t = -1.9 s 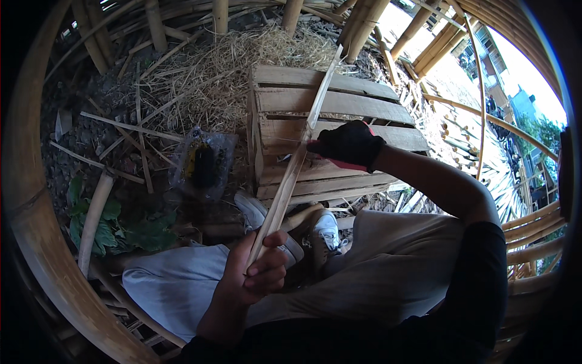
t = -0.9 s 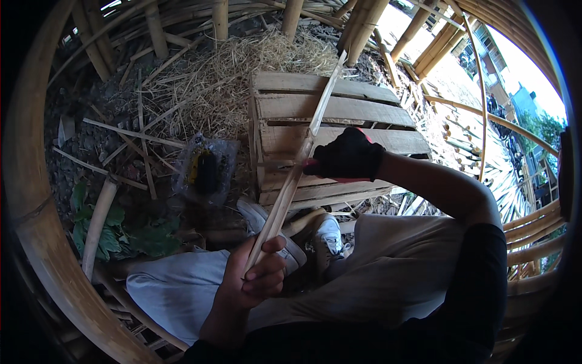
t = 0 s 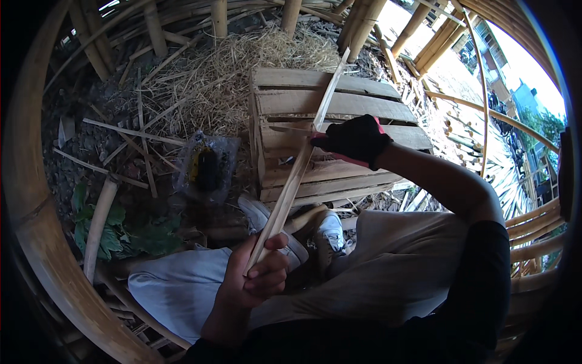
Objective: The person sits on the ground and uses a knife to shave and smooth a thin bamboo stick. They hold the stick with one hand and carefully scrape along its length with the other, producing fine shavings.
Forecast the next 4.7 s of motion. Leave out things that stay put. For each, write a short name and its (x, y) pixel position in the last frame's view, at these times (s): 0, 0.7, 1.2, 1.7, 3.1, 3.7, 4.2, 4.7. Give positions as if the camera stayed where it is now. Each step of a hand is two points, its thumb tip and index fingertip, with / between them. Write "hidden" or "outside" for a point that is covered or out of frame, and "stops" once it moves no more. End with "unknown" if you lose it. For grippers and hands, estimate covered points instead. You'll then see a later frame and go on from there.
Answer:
thin bamboo stick: (302, 162) (301, 164) (289, 180) (283, 177) (295, 180) (297, 183) (294, 184) (289, 185)
pink-handled knife: (309, 134) (309, 132) (294, 150) (287, 168) (303, 140) (301, 166) (297, 165) (292, 172)
left hand: (267, 233)/(267, 245) (262, 220)/(291, 214) (262, 216)/(291, 214) (263, 214)/(278, 225) (282, 236)/(284, 246) (284, 232)/(283, 239) (280, 229)/(281, 238) (277, 231)/(278, 239)
right hand: (321, 152)/(335, 149) (307, 144)/(317, 165) (289, 167)/(293, 185) (299, 178)/(299, 172) (304, 145)/(322, 146) (306, 152)/(314, 152) (304, 166)/(308, 160) (300, 169)/(311, 172)

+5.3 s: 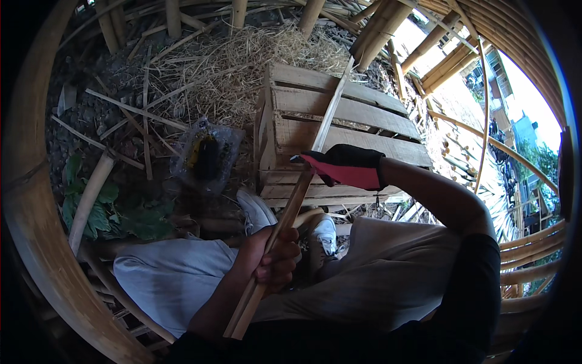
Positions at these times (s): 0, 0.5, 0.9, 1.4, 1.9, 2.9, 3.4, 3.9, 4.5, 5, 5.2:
thin bamboo stick: (305, 180) (303, 182) (304, 183) (304, 179) (303, 179) (300, 177) (296, 192) (301, 175) (306, 165) (309, 159) (306, 157)
pink-handled knife: (301, 165) (302, 169) (304, 166) (313, 149) (303, 165) (305, 141) (287, 170) (297, 145) (294, 138) (296, 130) (292, 128)
left hand: (283, 227)/(284, 234) (285, 223)/(289, 235) (285, 221)/(290, 235) (285, 224)/(289, 234) (283, 223)/(285, 235) (276, 216)/(284, 231) (278, 216)/(292, 229) (277, 216)/(291, 229) (276, 219)/(293, 230) (276, 219)/(288, 233) (269, 216)/(292, 222)
right hand: (309, 167)/(323, 183) (314, 180)/(321, 182) (316, 174)/(328, 166) (322, 152)/(327, 150) (314, 147)/(324, 169) (306, 155)/(322, 159) (289, 189)/(298, 173) (293, 163)/(303, 155) (295, 152)/(305, 142) (297, 142)/(305, 133) (294, 141)/(300, 131)

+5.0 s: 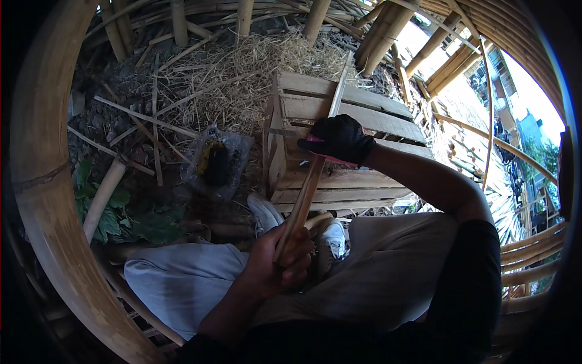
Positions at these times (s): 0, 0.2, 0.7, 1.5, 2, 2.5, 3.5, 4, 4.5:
pink-handled knife: (306, 136) (302, 134) (297, 165) (286, 217) (291, 219) (294, 226) (301, 213) (312, 186) (317, 172)
left hand: (287, 221)/(300, 235) (281, 219)/(304, 224) (285, 224)/(296, 235) (281, 228)/(299, 220) (284, 226)/(307, 218) (286, 229)/(310, 228) (294, 226)/(308, 241) (298, 229)/(311, 246) (298, 227)/(312, 244)
right hand: (306, 147)/(314, 139) (304, 147)/(309, 137) (307, 174)/(303, 169) (306, 226)/(295, 220) (304, 233)/(310, 218) (315, 234)/(313, 221) (322, 201)/(319, 195) (328, 178)/(334, 184) (332, 170)/(343, 183)

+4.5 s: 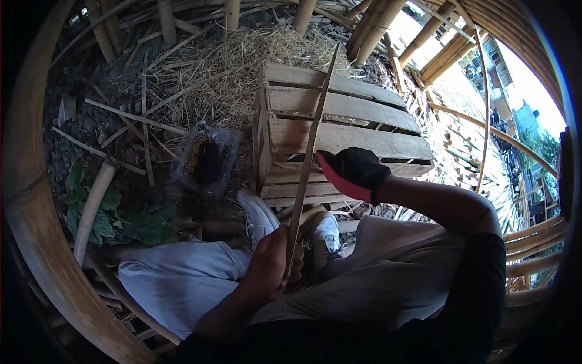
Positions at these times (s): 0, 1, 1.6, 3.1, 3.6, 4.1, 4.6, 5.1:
thin bamboo stick: (309, 155) (304, 151) (298, 148) stops
pink-handled knife: (304, 166) (294, 171) (294, 152) (279, 216) (288, 165) (296, 138) (302, 123) (315, 109)
left hand: (283, 224)/(299, 242) (282, 223)/(296, 241) (266, 218)/(281, 229) (273, 218)/(284, 228) (271, 217)/(282, 230) (271, 217)/(281, 230) (266, 215)/(281, 225) (271, 216)/(284, 232)
right hand: (319, 163)/(331, 176) (308, 161)/(321, 166) (299, 167)/(317, 169) (297, 222)/(302, 210) (299, 186)/(292, 180) (305, 150)/(309, 150) (312, 134)/(321, 134) (321, 118)/(336, 121)

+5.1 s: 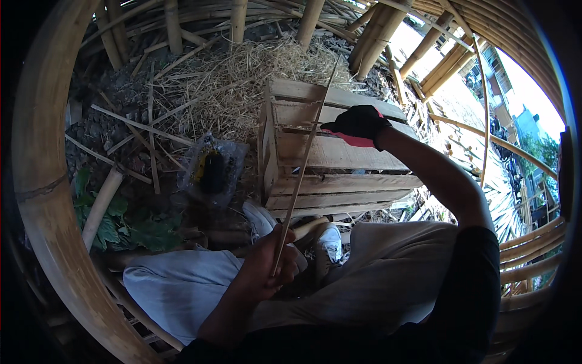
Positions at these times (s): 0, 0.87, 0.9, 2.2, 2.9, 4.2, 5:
pink-handled knife: (320, 124) (293, 204) (292, 200) (312, 143) (302, 184) (307, 157) (307, 173)
left hand: (278, 225)/(290, 241) (277, 234)/(291, 236) (277, 235)/(291, 237) (278, 235)/(288, 238) (277, 234)/(278, 241) (280, 235)/(295, 240) (281, 236)/(294, 245)
right hand: (325, 133)/(339, 135) (300, 195)/(322, 190) (301, 194)/(322, 188) (315, 150)/(339, 151) (307, 196)/(329, 188) (314, 166)/(331, 162) (317, 172)/(333, 167)

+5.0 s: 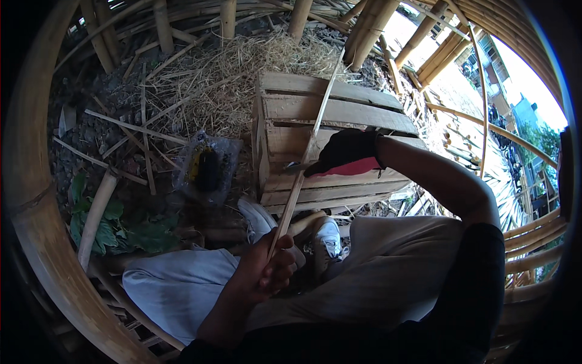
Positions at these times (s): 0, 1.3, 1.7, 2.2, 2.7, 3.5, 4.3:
thin bamboo stick: (307, 155) (312, 153) (307, 155) (304, 155) (287, 151) (287, 136) (286, 143)
pink-handled knife: (303, 167) (325, 105) (342, 101) (322, 123) (324, 125) (343, 109) (280, 166)
left hand: (276, 233)/(289, 242) (281, 234)/(297, 241) (272, 232)/(286, 240) (272, 232)/(274, 241) (254, 230)/(255, 243) (261, 225)/(279, 219) (265, 228)/(274, 231)
right hand: (312, 166)/(330, 160) (327, 115)/(336, 122) (336, 114)/(346, 125) (325, 144)/(333, 142) (325, 144)/(334, 144) (334, 117)/(334, 129) (300, 172)/(301, 167)

